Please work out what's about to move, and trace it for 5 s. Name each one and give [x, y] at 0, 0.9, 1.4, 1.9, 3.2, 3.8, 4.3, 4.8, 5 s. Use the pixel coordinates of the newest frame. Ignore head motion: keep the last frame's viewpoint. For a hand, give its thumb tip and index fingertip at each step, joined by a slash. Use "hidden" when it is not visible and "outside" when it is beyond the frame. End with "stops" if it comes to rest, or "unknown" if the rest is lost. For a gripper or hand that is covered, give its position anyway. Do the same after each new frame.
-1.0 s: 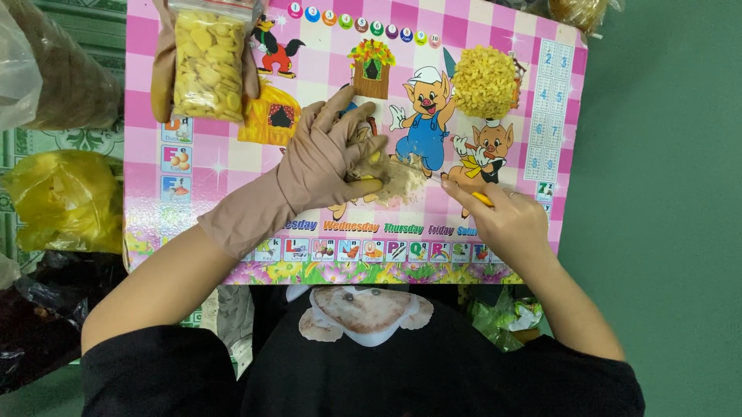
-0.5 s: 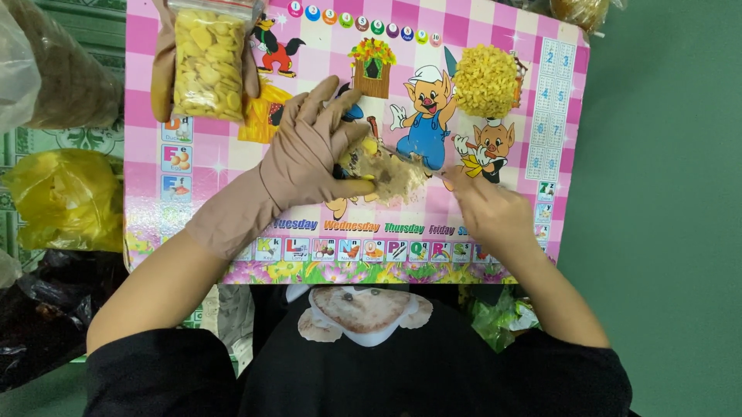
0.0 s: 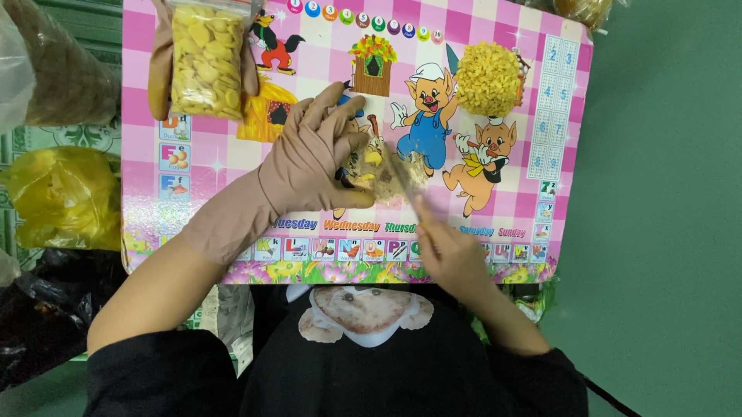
knife with yellow handle: [412, 191] [411, 197] [410, 188] [408, 186] [415, 187] [396, 214] [391, 212] [409, 210] [408, 200]
left hand: [370, 201]/[362, 136] [367, 200]/[364, 120] [364, 205]/[366, 126] [371, 204]/[369, 117] [365, 161]/[362, 98] [341, 140]/[356, 132] [342, 143]/[356, 134] [339, 142]/[357, 131] [338, 140]/[357, 127]
right hand: [426, 232]/[421, 200] [427, 212]/[412, 198] [423, 204]/[407, 185] [424, 199]/[405, 182] [432, 204]/[422, 187] [415, 244]/[406, 218] [407, 241]/[400, 212] [421, 232]/[408, 201] [425, 226]/[415, 202]

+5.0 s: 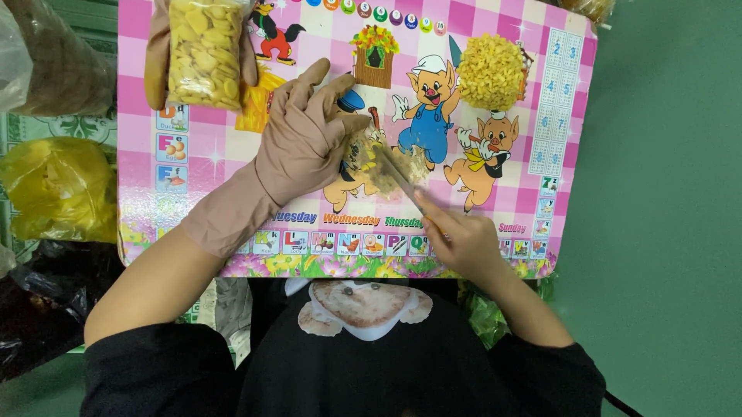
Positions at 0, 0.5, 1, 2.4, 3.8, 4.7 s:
knife with yellow handle: [413, 193] [407, 191] [444, 151] hidden [512, 202] hidden
left hand: [344, 130]/[364, 117] [352, 128]/[361, 117] [373, 143]/[367, 90] [518, 24]/outside [578, 85]/outside [543, 185]/outside
right hand: [430, 220]/[420, 196] [421, 216]/[409, 194] [453, 171]/[455, 139] [425, 174]/[440, 191] [385, 240]/[406, 243] [430, 178]/[445, 183]

